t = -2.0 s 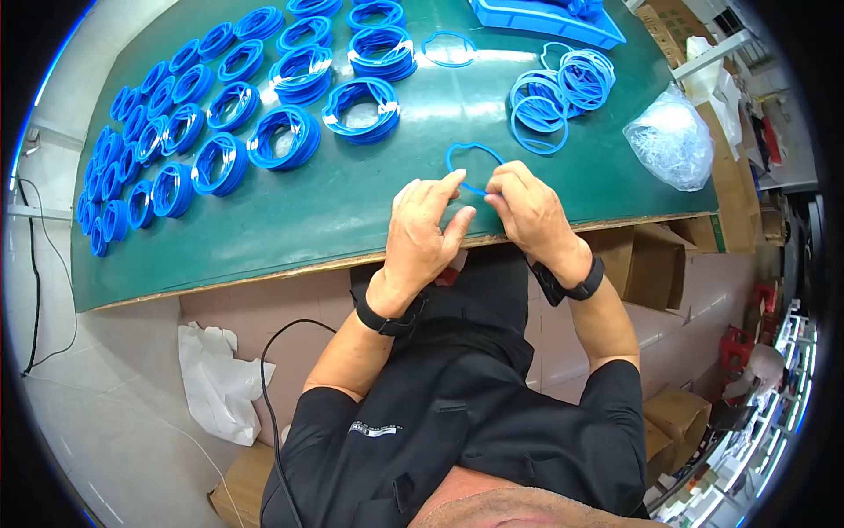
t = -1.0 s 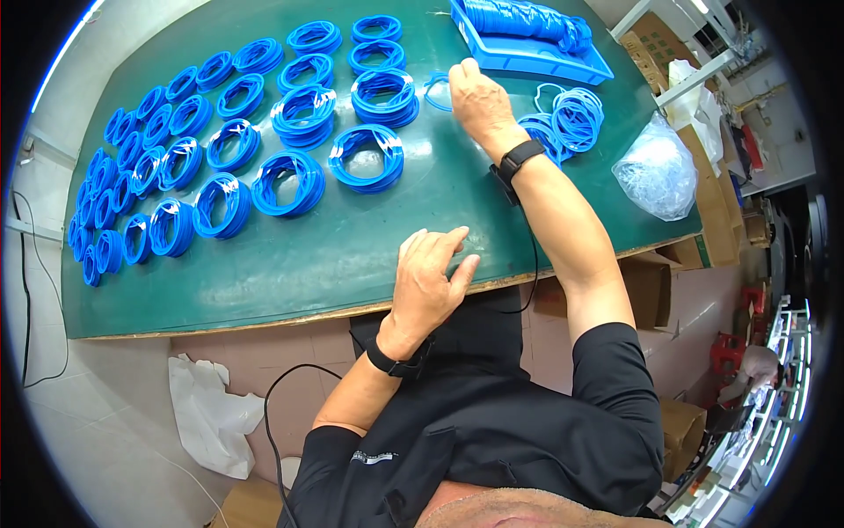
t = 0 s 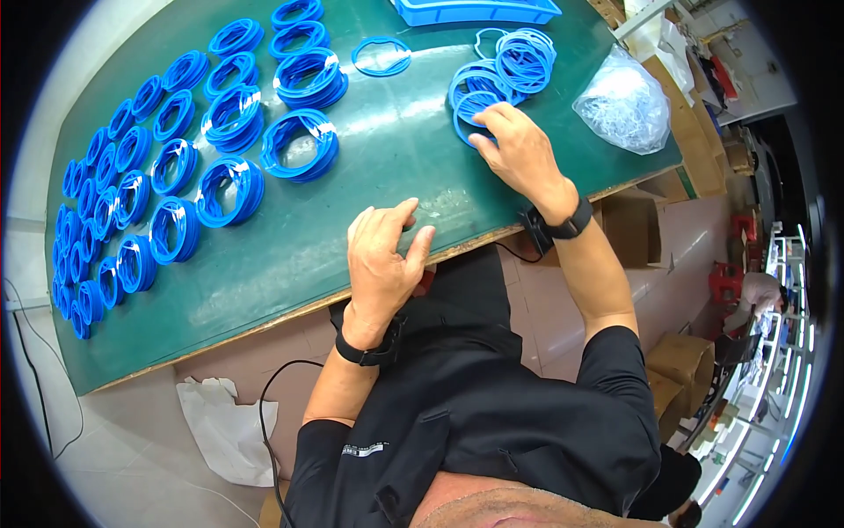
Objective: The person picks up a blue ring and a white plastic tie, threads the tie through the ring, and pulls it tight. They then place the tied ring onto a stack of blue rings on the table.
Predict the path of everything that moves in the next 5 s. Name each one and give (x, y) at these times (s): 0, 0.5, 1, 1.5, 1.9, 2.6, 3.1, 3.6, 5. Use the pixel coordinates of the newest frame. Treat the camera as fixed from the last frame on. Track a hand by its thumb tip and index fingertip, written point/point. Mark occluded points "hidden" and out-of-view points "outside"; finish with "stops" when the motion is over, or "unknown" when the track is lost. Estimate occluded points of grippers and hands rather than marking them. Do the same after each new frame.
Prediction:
blue notched ring: (480, 120) (481, 121) (463, 157) (453, 208) (448, 211) (442, 214) stops
right hand: (472, 137)/(474, 120) (502, 122)/(515, 104) (483, 147)/(487, 138) (455, 179)/(454, 167) (452, 204)/(454, 186) (436, 218)/(441, 185) (439, 251)/(432, 188) unknown

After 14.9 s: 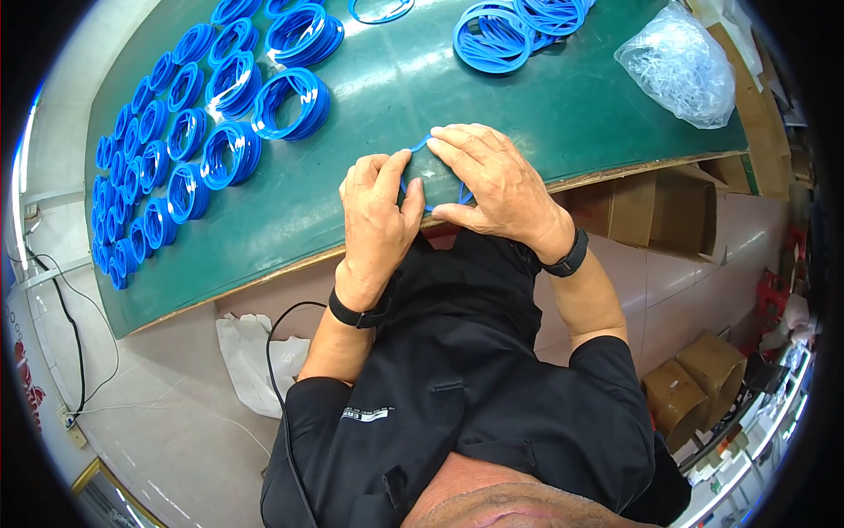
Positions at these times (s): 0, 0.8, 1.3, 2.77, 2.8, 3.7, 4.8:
thin translucent plastic strip: hidden hidden hidden hidden hidden (446, 177) (498, 179)
left hand: (415, 184)/(408, 156) (423, 186)/(414, 158) (433, 205)/(420, 182) (443, 210)/(419, 167) (444, 209)/(419, 165) stops

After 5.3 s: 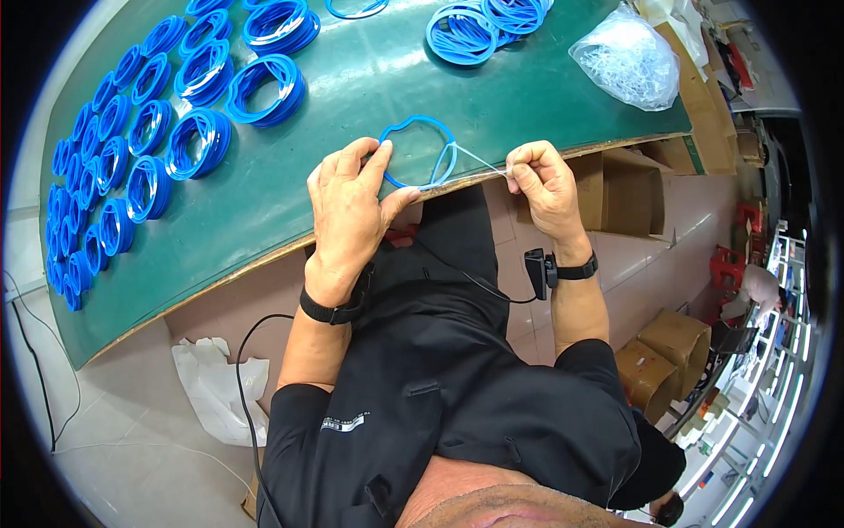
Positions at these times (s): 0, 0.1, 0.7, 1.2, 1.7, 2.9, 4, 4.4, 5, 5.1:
blue notched ring: (417, 152) (417, 153) (418, 147) (417, 149) (415, 149) (414, 152) (398, 157) (386, 145) outside outside
thin translucent plastic strip: (477, 166) (480, 169) (487, 188) (527, 214) (599, 109) hidden hidden hidden hidden hidden
left hand: (410, 196)/(388, 147) (411, 195)/(389, 147) (410, 192)/(388, 149) (408, 189)/(388, 149) (404, 189)/(384, 148) (404, 192)/(385, 153) (391, 196)/(389, 191) (385, 182)/(382, 170) (396, 184)/(379, 162) (397, 185)/(380, 163)
right hand: (512, 166)/(515, 166) (517, 171)/(520, 171) (544, 204)/(545, 202) (578, 207)/(577, 204) (644, 123)/(642, 119) (647, 80)/(648, 68) (420, 191)/(416, 172) (413, 174)/(406, 166) (372, 12)/(374, 9) (370, 17)/(372, 13)

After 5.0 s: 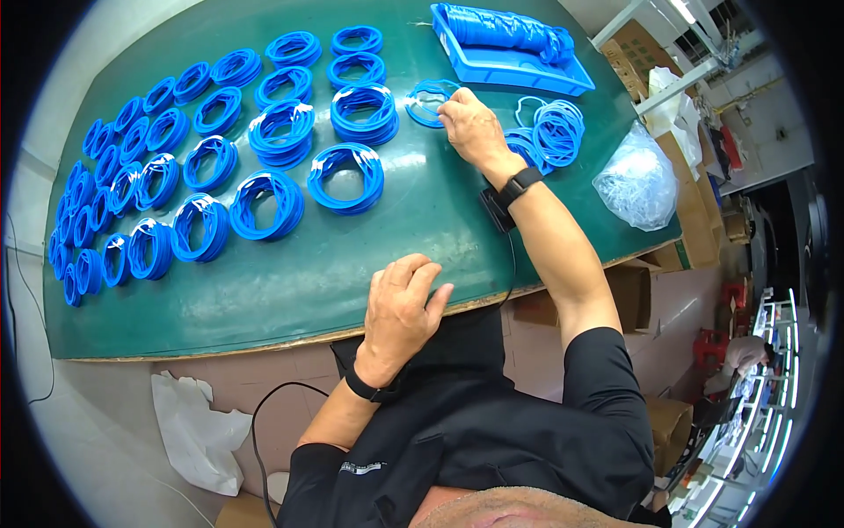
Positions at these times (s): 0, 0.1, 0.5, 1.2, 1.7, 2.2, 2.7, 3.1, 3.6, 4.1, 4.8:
blue notched ring: hidden hidden hidden hidden (506, 165) (505, 163) (507, 162) (485, 198) (451, 252) (441, 254) (430, 272)
right hand: (438, 119)/(439, 115) (434, 122)/(435, 118) (430, 126)/(430, 118) (511, 195)/(516, 183) (507, 198)/(511, 187) (510, 194)/(513, 182) (513, 192)/(514, 180) (497, 233)/(499, 218) (468, 286)/(468, 258) (452, 283)/(461, 240) (439, 299)/(440, 251)

